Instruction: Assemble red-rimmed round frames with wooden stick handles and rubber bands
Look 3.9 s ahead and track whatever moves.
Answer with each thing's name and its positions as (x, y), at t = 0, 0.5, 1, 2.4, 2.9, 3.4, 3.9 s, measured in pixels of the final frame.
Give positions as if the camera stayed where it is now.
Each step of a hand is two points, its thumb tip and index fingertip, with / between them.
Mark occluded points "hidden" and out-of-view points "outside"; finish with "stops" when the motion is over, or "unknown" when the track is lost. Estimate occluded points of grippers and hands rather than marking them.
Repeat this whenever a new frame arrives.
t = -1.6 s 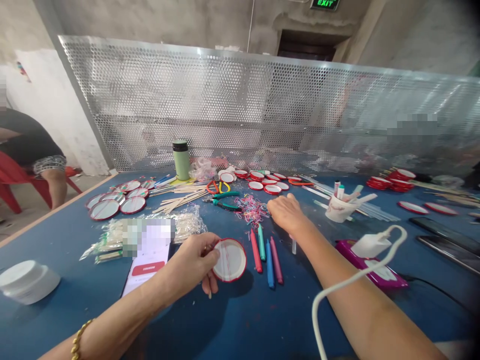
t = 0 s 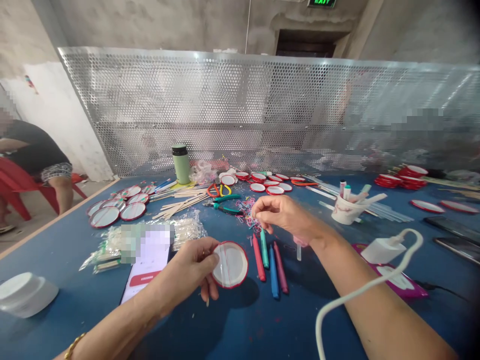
red-rimmed round frame with stick handle: (229, 265) (227, 268) (220, 277) (203, 269) (208, 267) (213, 257) (218, 257)
thin pink rubber band: (253, 220) (239, 232) (227, 247) (217, 246) (215, 249) (211, 256) (216, 257)
left hand: (228, 259)/(228, 264) (215, 269)/(229, 249) (217, 259)/(228, 256) (205, 237)/(208, 240) (211, 231)/(213, 241) (206, 226)/(212, 235) (212, 250)/(211, 257)
right hand: (256, 219)/(255, 220) (242, 236)/(241, 237) (231, 251)/(231, 253) (228, 264)/(225, 270) (221, 259)/(217, 251) (212, 251)/(209, 235) (220, 253)/(211, 237)

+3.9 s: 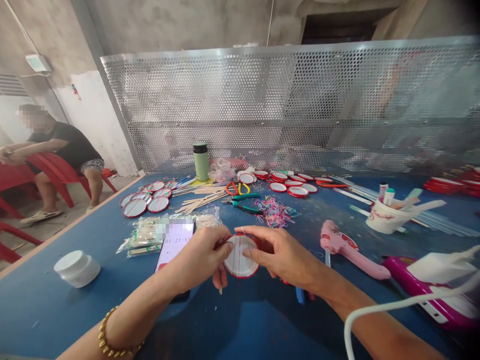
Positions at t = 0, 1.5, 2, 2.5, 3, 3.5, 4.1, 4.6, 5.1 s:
red-rimmed round frame with stick handle: (241, 255) (229, 227) (231, 232) (231, 232) (232, 234) (233, 234) (238, 246) (238, 255) (243, 254)
thin pink rubber band: (239, 255) (226, 228) (228, 232) (228, 232) (229, 234) (229, 234) (235, 245) hidden hidden
left hand: (236, 248)/(234, 255) (222, 222)/(221, 232) (223, 225)/(227, 232) (224, 225)/(226, 233) (226, 225)/(227, 235) (228, 224)/(227, 235) (233, 234)/(233, 245) (232, 242)/(234, 254) (240, 248)/(241, 251)
right hand: (243, 251)/(233, 235) (241, 249)/(228, 249) (240, 250)/(230, 250) (243, 252)/(231, 249) (244, 255)/(231, 254) (243, 256)/(230, 254) (256, 232)/(248, 231) (245, 238)/(238, 246) (277, 209)/(270, 213)

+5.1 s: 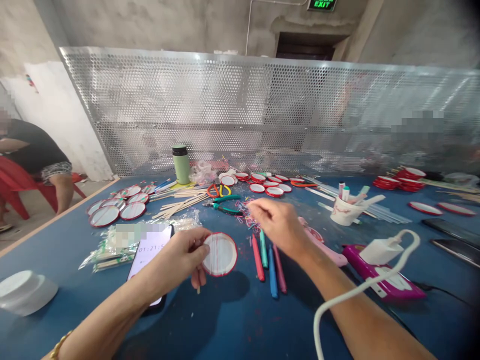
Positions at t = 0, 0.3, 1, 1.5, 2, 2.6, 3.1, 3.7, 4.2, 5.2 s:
red-rimmed round frame with stick handle: (220, 254) (219, 248) (215, 241) (215, 243) (214, 243) (214, 243) (214, 244) (215, 246) (216, 245) (208, 273)
thin blue-green rubber band: hidden hidden hidden hidden hidden hidden hidden hidden (238, 207) (221, 243)
left hand: (216, 249)/(218, 252) (216, 245)/(220, 245) (211, 244)/(214, 236) (212, 247)/(217, 238) (212, 247)/(217, 238) (210, 248)/(219, 236) (212, 247)/(218, 239) (210, 250)/(219, 242) (206, 249)/(221, 238) (218, 245)/(222, 249)
right hand: (252, 208)/(246, 212) (272, 200)/(269, 202) (279, 201)/(278, 206) (265, 199)/(265, 207) (251, 211)/(253, 219) (256, 207)/(256, 212) (252, 214)/(253, 220) (257, 207)/(252, 208) (243, 207)/(241, 209) (221, 243)/(218, 231)

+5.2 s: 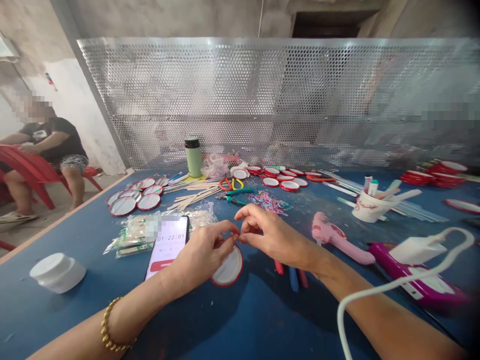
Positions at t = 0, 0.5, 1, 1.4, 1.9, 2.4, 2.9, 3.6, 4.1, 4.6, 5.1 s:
red-rimmed round frame with stick handle: (227, 265) (221, 260) (228, 253) (223, 231) (225, 230) (225, 232) (220, 230) (213, 221) (221, 231) (226, 244) (225, 236)
thin blue-green rubber band: (239, 236) (235, 233) (238, 234) (232, 218) (223, 231) (222, 233) (217, 230) hidden hidden hidden hidden
left hand: (236, 238)/(239, 241) (227, 240)/(235, 242) (232, 233)/(237, 234) (225, 206)/(225, 223) (219, 209)/(223, 219) (219, 210)/(222, 221) (211, 208)/(217, 216) (203, 200)/(209, 210) (212, 206)/(218, 217) (221, 214)/(227, 225) (220, 212)/(224, 222)
right hand: (239, 236)/(236, 223) (243, 232)/(238, 240) (249, 235)/(232, 231) (245, 220)/(236, 208) (229, 230)/(222, 209) (227, 231)/(220, 219) (220, 228)/(222, 244) (222, 240)/(208, 247) (223, 241)/(220, 248) (228, 237)/(235, 252) (239, 212)/(231, 227)

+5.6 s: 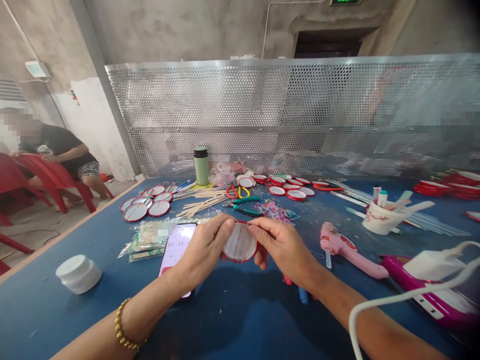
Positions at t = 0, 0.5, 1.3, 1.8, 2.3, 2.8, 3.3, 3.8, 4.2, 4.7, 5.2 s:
red-rimmed round frame with stick handle: (239, 241) (244, 221) (233, 220) (235, 224) (235, 224) (234, 224) (236, 223) (236, 223) (236, 224) (234, 222) (232, 223)
left hand: (235, 220)/(237, 235) (229, 224)/(241, 217) (219, 225)/(227, 220) (222, 231)/(228, 231) (224, 234)/(229, 232) (222, 234)/(230, 232) (222, 234)/(234, 218) (225, 236)/(235, 227) (224, 236)/(240, 221) stops
right hand: (247, 225)/(239, 232) (261, 227)/(248, 218) (256, 237)/(252, 232) (249, 239)/(244, 233) (251, 238)/(248, 235) (252, 238)/(246, 237) (248, 239)/(246, 229) (246, 241)/(244, 235) (247, 239)/(244, 235) (246, 239)/(244, 233) (245, 237)/(245, 230)

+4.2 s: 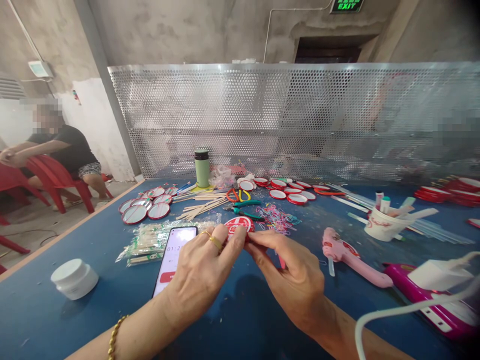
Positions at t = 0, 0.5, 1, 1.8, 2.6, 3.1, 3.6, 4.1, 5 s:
red-rimmed round frame with stick handle: (239, 230) (236, 228) (234, 229) (234, 230) (237, 229) (236, 230) (241, 231) (247, 247) (241, 241)
left hand: (225, 242)/(242, 227) (221, 239)/(242, 228) (224, 240)/(242, 230) (225, 242)/(241, 234) (227, 242)/(243, 229) (225, 241)/(241, 232) (221, 238)/(232, 235) (224, 242)/(236, 245) (221, 235)/(231, 239)
right hand: (249, 246)/(247, 242) (248, 246)/(247, 239) (248, 244)/(247, 236) (247, 245)/(246, 242) (245, 244)/(245, 234) (245, 244)/(244, 238) (279, 219)/(266, 212) (280, 231)/(262, 225) (253, 256)/(245, 219)

